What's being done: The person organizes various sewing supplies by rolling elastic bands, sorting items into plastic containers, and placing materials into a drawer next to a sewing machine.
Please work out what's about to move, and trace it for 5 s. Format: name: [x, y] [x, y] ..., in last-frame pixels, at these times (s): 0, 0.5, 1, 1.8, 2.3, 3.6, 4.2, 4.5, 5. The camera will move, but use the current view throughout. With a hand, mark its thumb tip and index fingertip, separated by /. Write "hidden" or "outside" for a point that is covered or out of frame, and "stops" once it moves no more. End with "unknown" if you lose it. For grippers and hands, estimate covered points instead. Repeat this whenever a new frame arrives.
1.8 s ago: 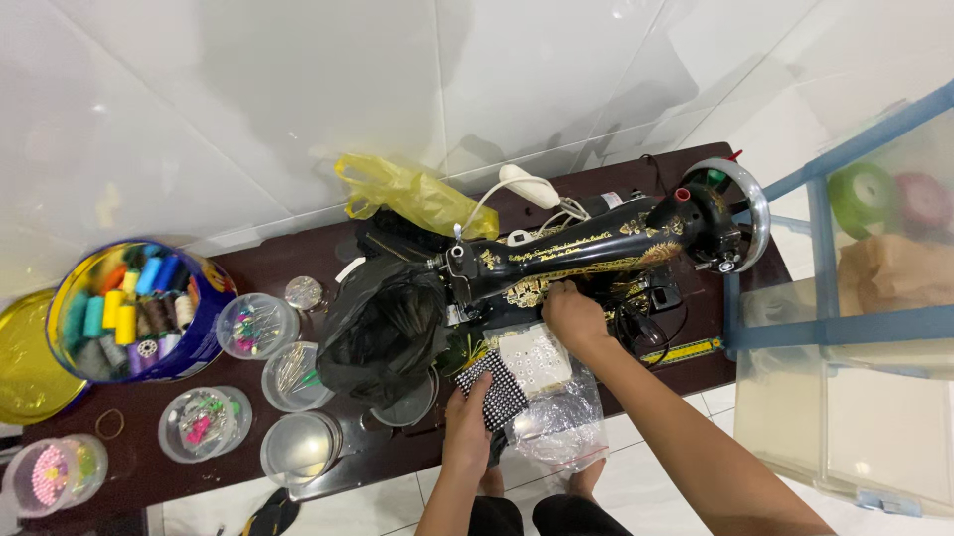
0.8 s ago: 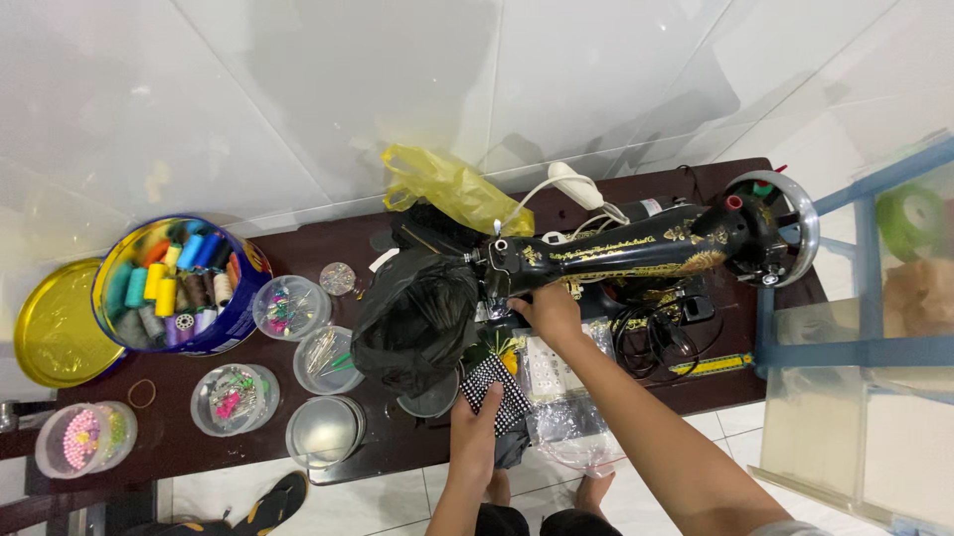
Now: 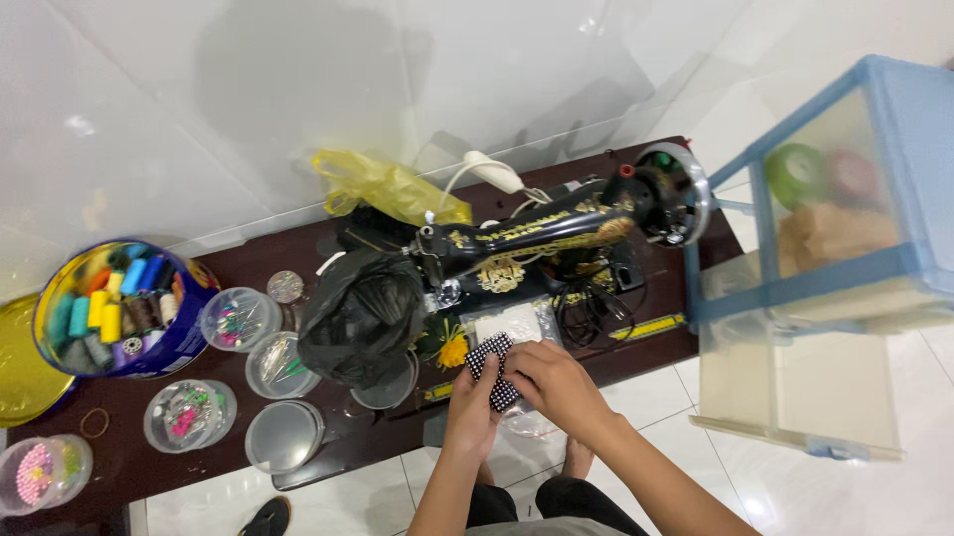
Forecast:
black rhinestone sheet: [493, 371] [554, 411] [595, 415] [573, 380] [530, 357] [523, 337] [499, 311] stops
clear zip bag: [516, 354] [516, 354] [516, 354] [552, 379] [546, 371] [553, 342] [545, 324] stops
yellow artificial flower: [452, 347] [452, 347] [452, 347] [452, 347] [452, 347] [438, 353] [570, 391] [630, 393] [607, 355]
left hand: [489, 360]/[502, 353] [546, 401]/[552, 391] [553, 460]/[545, 431] [607, 431]/[607, 421] [603, 426]/[601, 422] [454, 359]/[443, 358] [564, 381]/[561, 381] [621, 388]/[620, 384] [593, 382]/[564, 332]
right hand: [510, 380]/[511, 371] [560, 413]/[546, 387] [599, 410]/[590, 400] [576, 386]/[569, 387] [531, 355]/[528, 352] [589, 335]/[584, 321] [604, 403]/[602, 331] [632, 391]/[612, 377] [612, 352]/[606, 343]

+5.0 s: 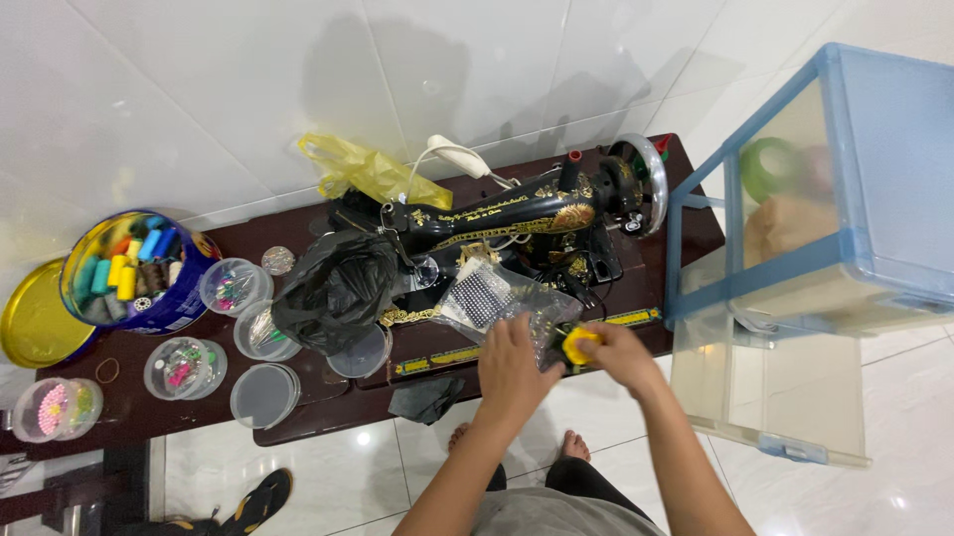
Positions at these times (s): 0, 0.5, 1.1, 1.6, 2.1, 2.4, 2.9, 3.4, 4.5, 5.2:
clear zip bag: [507, 308] [499, 307] [498, 311] [497, 312] [494, 325] [508, 307] [508, 307] [508, 307] [506, 314] [554, 338]
yellow artificial flower: [575, 345] [585, 362] [543, 337] [504, 305] [512, 304] [512, 304] [512, 304] [512, 304] [512, 304] [545, 327]
black plastic bag: [338, 290] [338, 290] [338, 290] [338, 290] [338, 290] [328, 260] [269, 226] [243, 216] [276, 231] [276, 231]
left hand: [550, 365]/[525, 316] [529, 324]/[510, 316] [530, 332]/[516, 334] [528, 350]/[520, 345] [355, 322]/[346, 315] [299, 291]/[281, 291] [249, 283]/[232, 277] [229, 273]/[211, 265] [565, 393]/[548, 348] [545, 335]/[535, 333]
right hand: [579, 342]/[576, 335] [593, 357]/[582, 337] [540, 342]/[530, 330] [514, 343]/[509, 301] [530, 322]/[528, 304] [434, 327]/[434, 319] [416, 284]/[424, 283] [421, 291]/[435, 282] [590, 349]/[583, 360] [575, 375]/[561, 327]

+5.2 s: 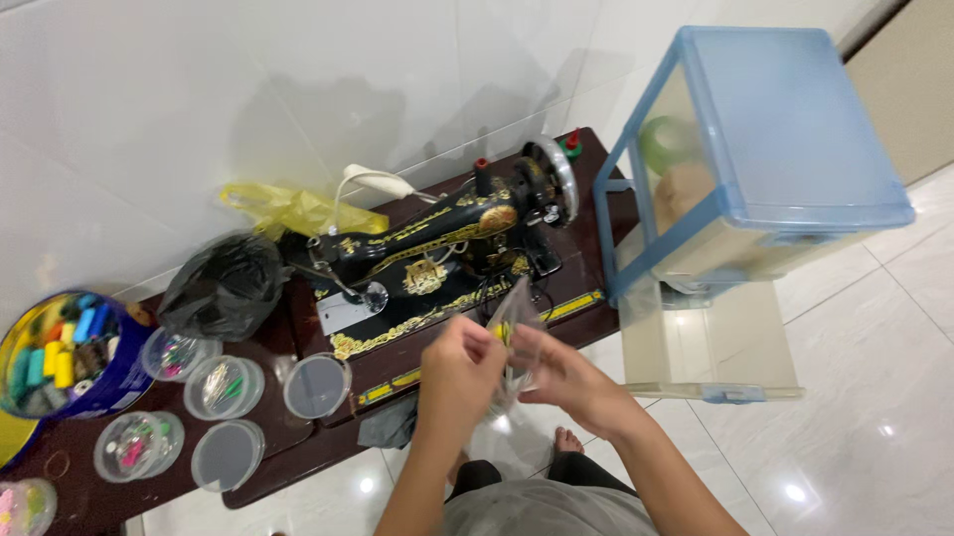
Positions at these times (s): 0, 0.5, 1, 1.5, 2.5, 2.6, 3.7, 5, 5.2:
clear zip bag: [510, 342] [612, 386] [607, 352] [534, 387] [450, 331] [445, 332] [444, 312] stops
yellow artificial flower: [501, 333] [577, 382] [569, 369] [512, 349] [443, 326] [445, 327] [435, 321] stops
black lace trim: hidden hidden hidden hidden hidden hidden [298, 252] [293, 337] [358, 332]
black zippers: [300, 255] [300, 255] [300, 255] [300, 255] [300, 255] [300, 255] [273, 260] [212, 317] [290, 349]
left hand: [498, 342]/[489, 341] [585, 346]/[553, 277] [580, 334]/[583, 323] [532, 362]/[533, 354] [413, 318]/[401, 316] [369, 316]/[367, 325] [287, 272]/[277, 258] [322, 333]/[317, 313] [353, 344]/[374, 329]
right hand: [531, 375]/[516, 330] [631, 365]/[599, 346] [650, 349]/[648, 331] [560, 362]/[557, 352] [482, 276]/[484, 277] [486, 282]/[490, 266] [358, 362]/[354, 353] [362, 340]/[358, 324] [387, 348]/[398, 322]

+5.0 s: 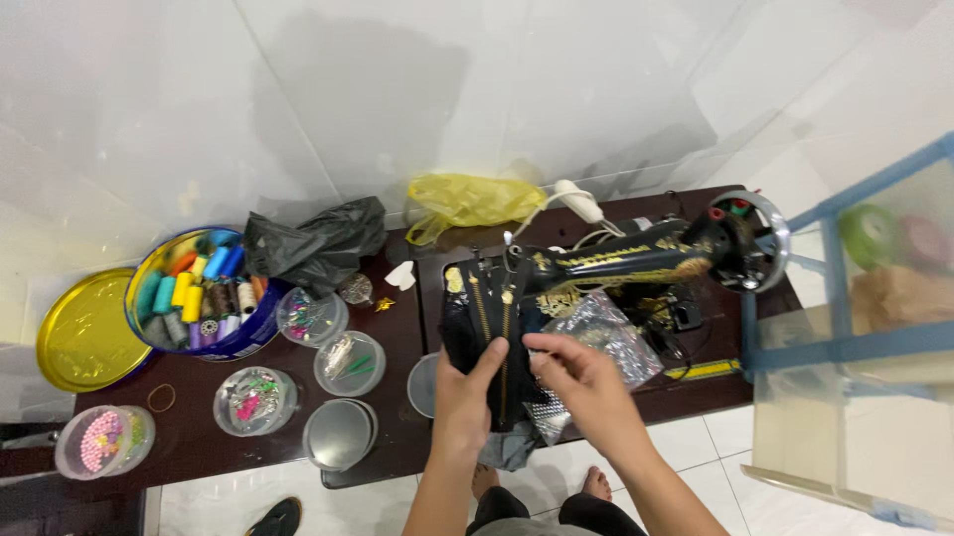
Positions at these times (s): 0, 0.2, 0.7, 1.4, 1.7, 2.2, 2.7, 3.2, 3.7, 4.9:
black lace trim: [465, 339] [524, 350] [505, 345] [429, 353] [541, 373] [609, 397] [685, 395] [643, 422] [660, 468] [728, 402]
black zippers: [499, 320] [556, 369] [636, 373] [547, 375] stops
left hand: [501, 344]/[488, 319] [521, 361]/[535, 350] [506, 352]/[495, 337] [437, 339]/[418, 310] [541, 364]/[526, 324] [645, 421]/[602, 353] [688, 420]/[646, 406] [594, 363]/[649, 387] [621, 400]/[615, 372] [712, 372]/[731, 373]
right hand: [537, 362]/[528, 343] [560, 376]/[563, 349] [624, 382]/[604, 365] [539, 340]/[531, 325] [575, 366]/[556, 379] [648, 397]/[637, 392] [706, 419]/[695, 362] [688, 475]/[693, 455] outside [748, 414]/[738, 391]

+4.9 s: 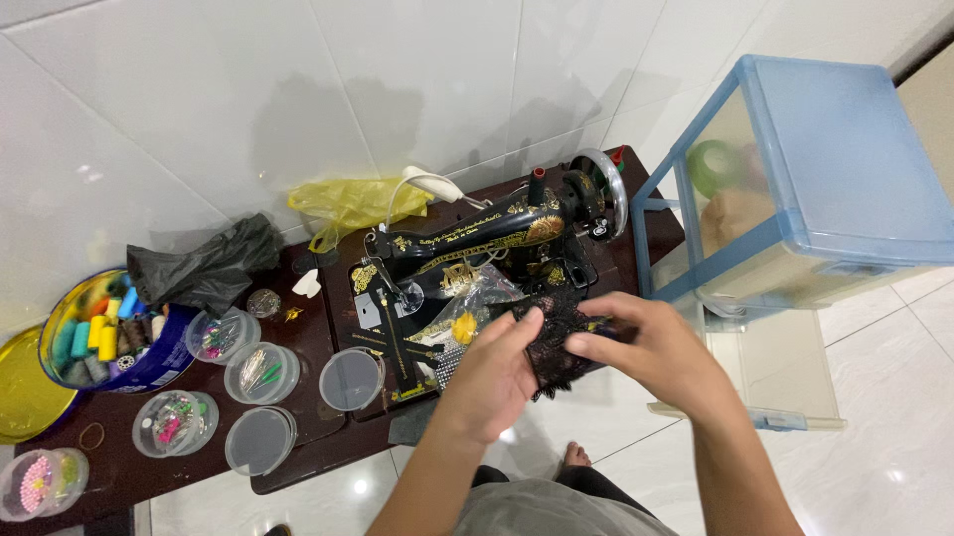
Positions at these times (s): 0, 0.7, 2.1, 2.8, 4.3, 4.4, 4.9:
black lace trim: [558, 337] [529, 284] [541, 407] [564, 390] [760, 241] [766, 242] [901, 354]
translucent drawer with blue handle: [775, 205] [775, 205] [775, 205] [775, 205] [791, 322] [790, 334] [760, 351]
left hand: [531, 311]/[557, 310] [529, 263]/[502, 263] [530, 348]/[542, 319] [495, 334]/[568, 351] [787, 202]/[794, 205] [793, 203]/[803, 208] [917, 368]/[925, 281]
right hand: [574, 344]/[577, 326] [564, 256]/[584, 253] outside/[634, 517] [570, 315]/[549, 286] [824, 389]/[795, 367] [819, 404]/[789, 381] [773, 419]/[750, 400]

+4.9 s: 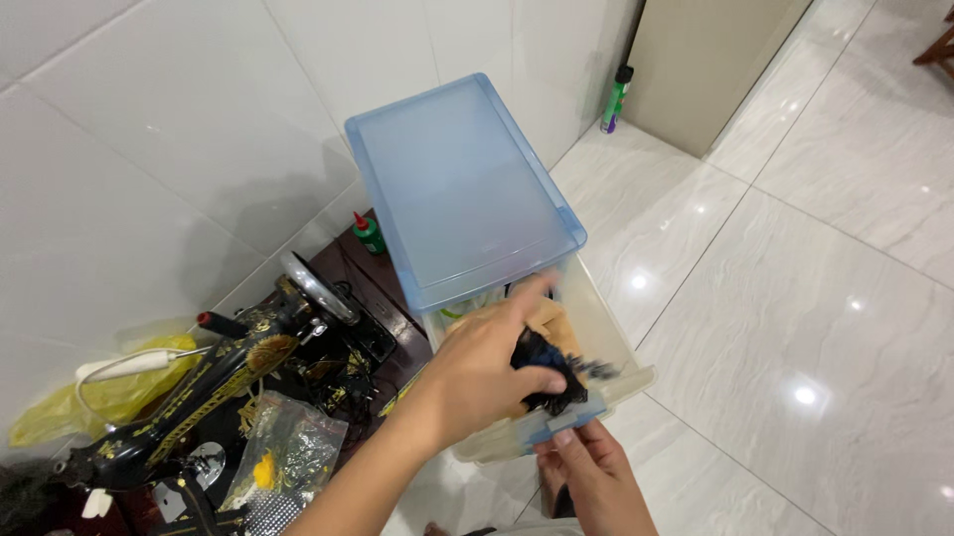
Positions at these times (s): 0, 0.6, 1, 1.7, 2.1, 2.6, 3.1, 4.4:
clear zip bag: [283, 462] [283, 462] [283, 462] [261, 496] [305, 499] [304, 483] [283, 499] [273, 518]
yellow artificial flower: [265, 471] [265, 471] [265, 471] [227, 514] [261, 525] [251, 528] outside hidden
black lace trim: [552, 372] [525, 385] [564, 360] stops
translucent drawer with blue handle: [534, 365] [529, 371] [542, 340] stops
left hand: [560, 386]/[549, 288] [564, 386]/[572, 364] [520, 395]/[516, 386] outside [210, 506]/[230, 468] [184, 504]/[213, 474] [151, 535]/[185, 512] outside/[194, 529]
right hand: [564, 430]/[548, 414] [561, 463]/[548, 446] [579, 471]/[553, 456] [291, 497]/[301, 492] [320, 493]/[322, 492] [361, 445]/[353, 435] [320, 461]/[330, 455] [273, 511]/[281, 494]

